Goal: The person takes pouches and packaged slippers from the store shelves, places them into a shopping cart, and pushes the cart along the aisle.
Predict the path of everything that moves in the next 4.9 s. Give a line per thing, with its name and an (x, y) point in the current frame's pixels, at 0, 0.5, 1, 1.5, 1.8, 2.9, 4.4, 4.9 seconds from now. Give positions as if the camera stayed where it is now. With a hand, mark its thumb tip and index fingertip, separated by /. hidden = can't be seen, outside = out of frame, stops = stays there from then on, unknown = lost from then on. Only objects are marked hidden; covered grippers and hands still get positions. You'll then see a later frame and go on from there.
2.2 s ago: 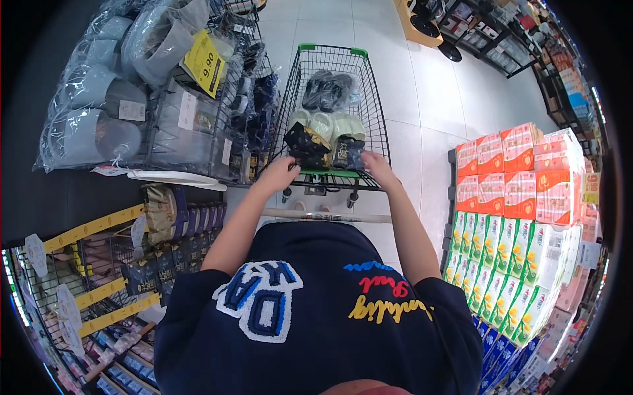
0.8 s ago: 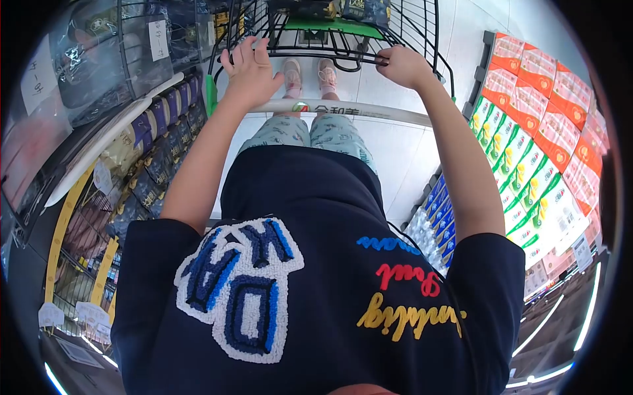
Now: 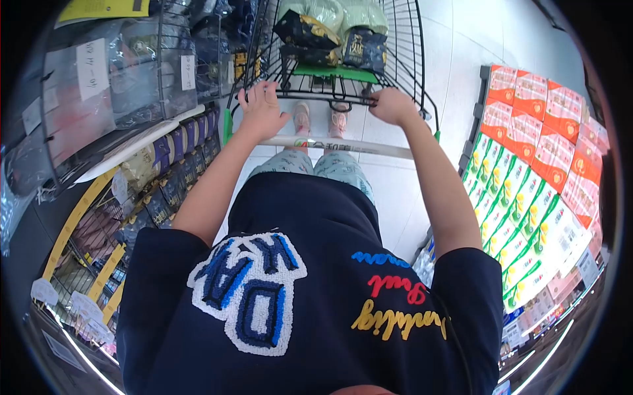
wire shopping cart with green trim: (331, 59) (334, 25) outside outside outside outside stops
left hand: (284, 114)/(273, 82) (282, 112)/(270, 80) (283, 77)/(269, 46) (281, 33)/(272, 7) (282, 24)/(276, 2) unknown
right hand: (374, 108)/(375, 105) (374, 106)/(373, 102) (376, 70)/(376, 67) (373, 36)/(376, 33) (376, 25)/(379, 27) unknown

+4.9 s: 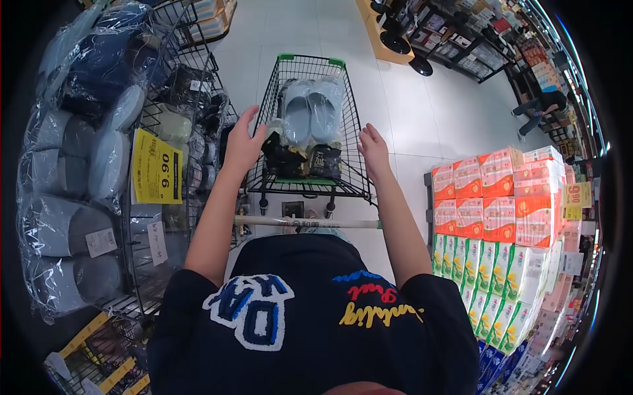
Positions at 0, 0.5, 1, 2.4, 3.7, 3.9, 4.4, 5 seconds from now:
bagged gray slippers: (114, 148) (114, 148) (111, 142) (237, 126) (295, 101) stops
bagged gray slippers with white label: (69, 252) (69, 252) (69, 252) (69, 252) (69, 252) (69, 252) (94, 222) (41, 254)
left hand: (263, 127)/(256, 110) (201, 196)/(199, 178) (113, 194)/(95, 180) (106, 169)/(89, 148) (219, 225)/(214, 199) (176, 269)/(160, 245) (89, 272)/(76, 269) (81, 332)/(62, 345)
right hand: (360, 133)/(367, 126) (265, 143)/(260, 130) (118, 198)/(102, 154) (273, 158)/(270, 127) (263, 139)/(251, 135) (164, 180)/(149, 170) (128, 246)/(111, 238) (165, 190)/(150, 161)

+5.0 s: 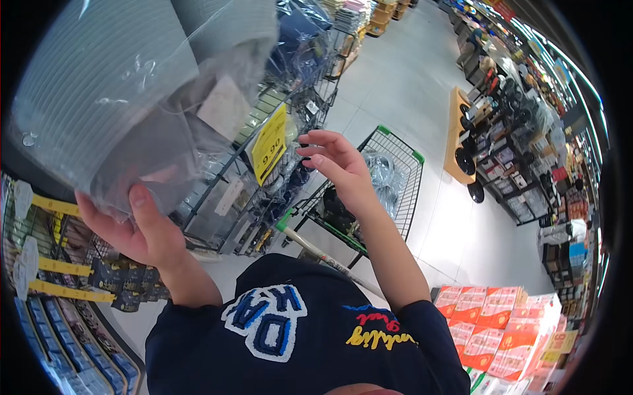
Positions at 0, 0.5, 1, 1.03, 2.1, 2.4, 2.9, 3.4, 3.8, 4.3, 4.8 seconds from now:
wire shopping cart with green trim: (368, 197) (368, 197) (368, 197) (368, 197) (375, 200) (379, 194) (383, 171) (383, 153) (383, 145) (394, 96) (394, 96)
bagged gray slippers with white label: (143, 99) (350, 214) (385, 183) (377, 137) stops
bagged navy slippers: (299, 44) (299, 44) (299, 44) (299, 44) (299, 44) (299, 44) (299, 44) (299, 44) (299, 44) (299, 44) (297, 29)
left hand: (132, 189)/(84, 178) (338, 212)/(335, 199) (376, 191)/(373, 164) (374, 191)/(371, 167) (325, 245)/(313, 246) (335, 232)/(326, 233) (347, 210)/(337, 213) (359, 189)/(346, 192) (364, 178)/(361, 180) (309, 41)/(284, 24) (320, 42)/(295, 22)
right hand: (313, 160)/(309, 133) (381, 241)/(374, 236) (423, 226)/(424, 221) (421, 227)/(423, 222) (369, 266)/(377, 251) (379, 254)/(384, 240) (388, 231)/(392, 220) (398, 206)/(401, 197) (403, 195)/(403, 194) (352, 42)/(352, 38) (328, 12)/(316, 20)

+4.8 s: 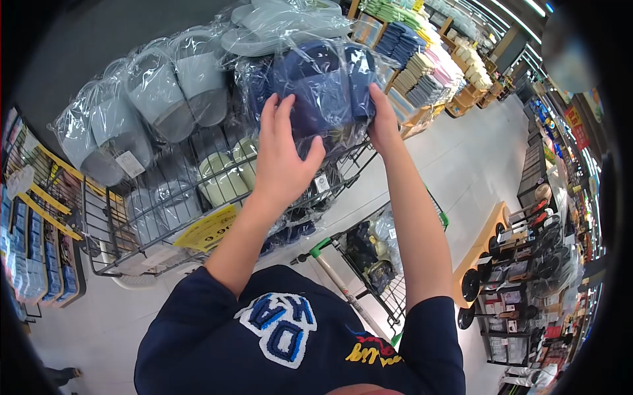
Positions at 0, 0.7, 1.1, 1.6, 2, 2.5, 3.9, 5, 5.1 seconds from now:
wire shopping cart with green trim: (376, 257) (376, 257) (376, 257) (404, 250) (396, 250) (375, 252) (281, 344) (254, 313) (254, 313)
bagged navy slippers: (321, 94) (394, 239) (398, 254) (331, 309) stops
left hand: (315, 139)/(288, 97) (378, 237)/(385, 202) (389, 241)/(398, 217) (341, 271)/(335, 269) (334, 280)/(320, 274) (325, 291)/(312, 278) (243, 347)/(232, 331) (129, 357)/(146, 356) (82, 319)/(88, 314)
right hand: (373, 84)/(359, 87) (416, 263)/(417, 254) (418, 268)/(432, 262) (350, 310)/(376, 298) (344, 313)/(368, 298) (336, 316)/(339, 318) (255, 370)/(261, 370) (204, 358)/(208, 340) (168, 345)/(173, 317)

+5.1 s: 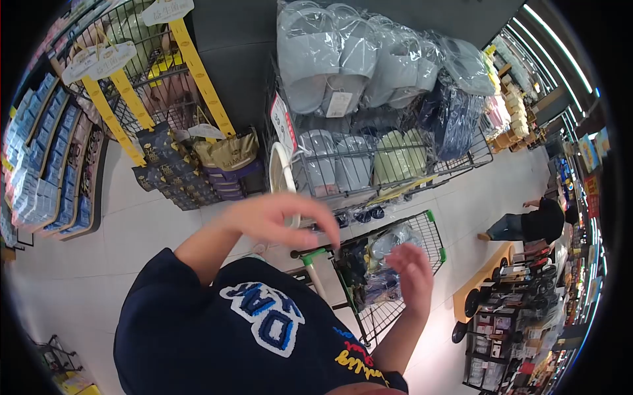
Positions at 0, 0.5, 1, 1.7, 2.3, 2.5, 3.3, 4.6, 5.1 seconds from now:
bagged gray slippers with white label: (324, 61) (330, 54) (342, 54) (421, 253) (395, 275) (387, 270) stops
bagged gray slippers: hidden (305, 37) (305, 37) (305, 37) (305, 37) (305, 37) (305, 37) (316, 34) (320, 45)
left hand: (309, 249)/(333, 239) (305, 77)/(275, 40) (326, 94)/(294, 35) (408, 261)/(421, 221) (363, 267)/(369, 249) (351, 275)/(356, 261) (380, 263)/(394, 257) (311, 59)/(290, 22) (299, 54)/(283, 20)
right hand: (410, 268)/(404, 244) (355, 66)/(373, 71) (386, 64)/(402, 59) (424, 288)/(423, 277) (382, 305)/(389, 301) (358, 306)/(364, 304) (406, 255)/(406, 243) (344, 38)/(329, 35) (393, 129)/(418, 108)

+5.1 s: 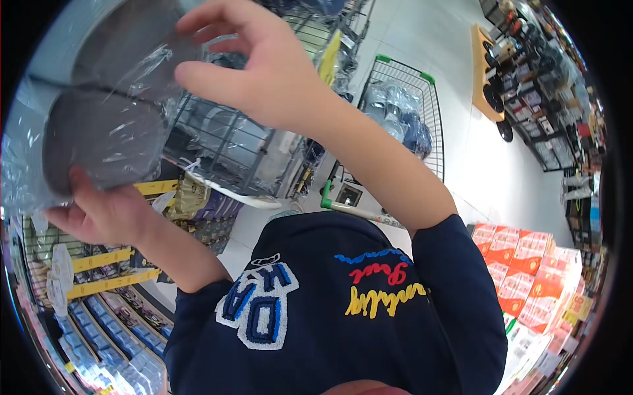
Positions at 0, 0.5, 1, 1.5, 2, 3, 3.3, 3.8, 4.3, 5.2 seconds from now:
wire shopping cart with green trim: (396, 133) (396, 133) (396, 133) (397, 149) (394, 146) stops
bagged gray slippers: (99, 104) (362, 111) (420, 159) stops
left hand: (76, 165)/(46, 170) (376, 144)/(349, 91) (391, 188)/(390, 169) (364, 202)/(366, 183) (361, 201)/(363, 185) stops
right hand: (186, 90)/(189, 31) (408, 166)/(407, 146) (430, 194)/(434, 189) (405, 210)/(411, 201) (405, 209)/(409, 207) stops

